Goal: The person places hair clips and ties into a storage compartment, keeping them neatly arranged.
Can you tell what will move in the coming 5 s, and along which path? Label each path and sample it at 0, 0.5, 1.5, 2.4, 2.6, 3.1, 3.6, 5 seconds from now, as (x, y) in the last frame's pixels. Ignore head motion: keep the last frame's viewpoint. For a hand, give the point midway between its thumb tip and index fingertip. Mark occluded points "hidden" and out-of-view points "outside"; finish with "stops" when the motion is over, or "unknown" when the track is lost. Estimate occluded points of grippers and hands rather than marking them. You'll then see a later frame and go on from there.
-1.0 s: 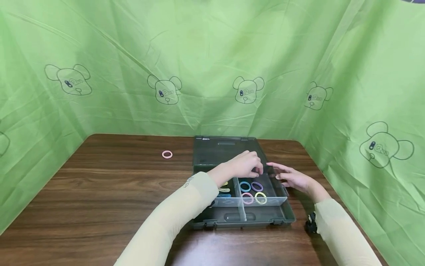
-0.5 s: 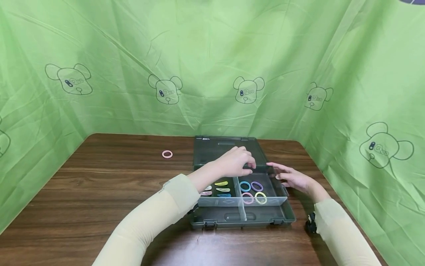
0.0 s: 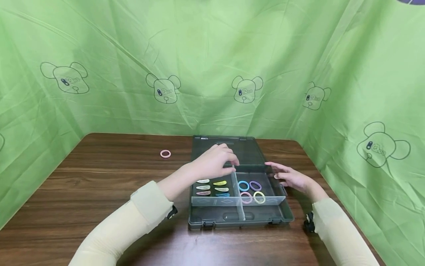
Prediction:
pink hair tie: (165, 154) (165, 154) (165, 154) (165, 154) (167, 154) (167, 154) (166, 156) (176, 154)
left hand: (236, 170) (216, 165) (174, 151) (163, 151) (163, 151) (163, 152) (163, 154) (173, 151)

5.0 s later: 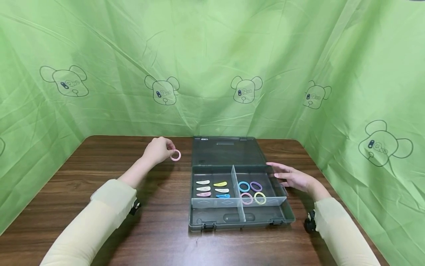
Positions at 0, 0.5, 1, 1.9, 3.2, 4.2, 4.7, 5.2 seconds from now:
pink hair tie: (175, 155) (184, 157) (200, 159) (233, 167) (259, 184) (270, 195) (272, 198) (272, 198)
left hand: (172, 152) (180, 153) (197, 155) (231, 162) (260, 180) (266, 191) stops

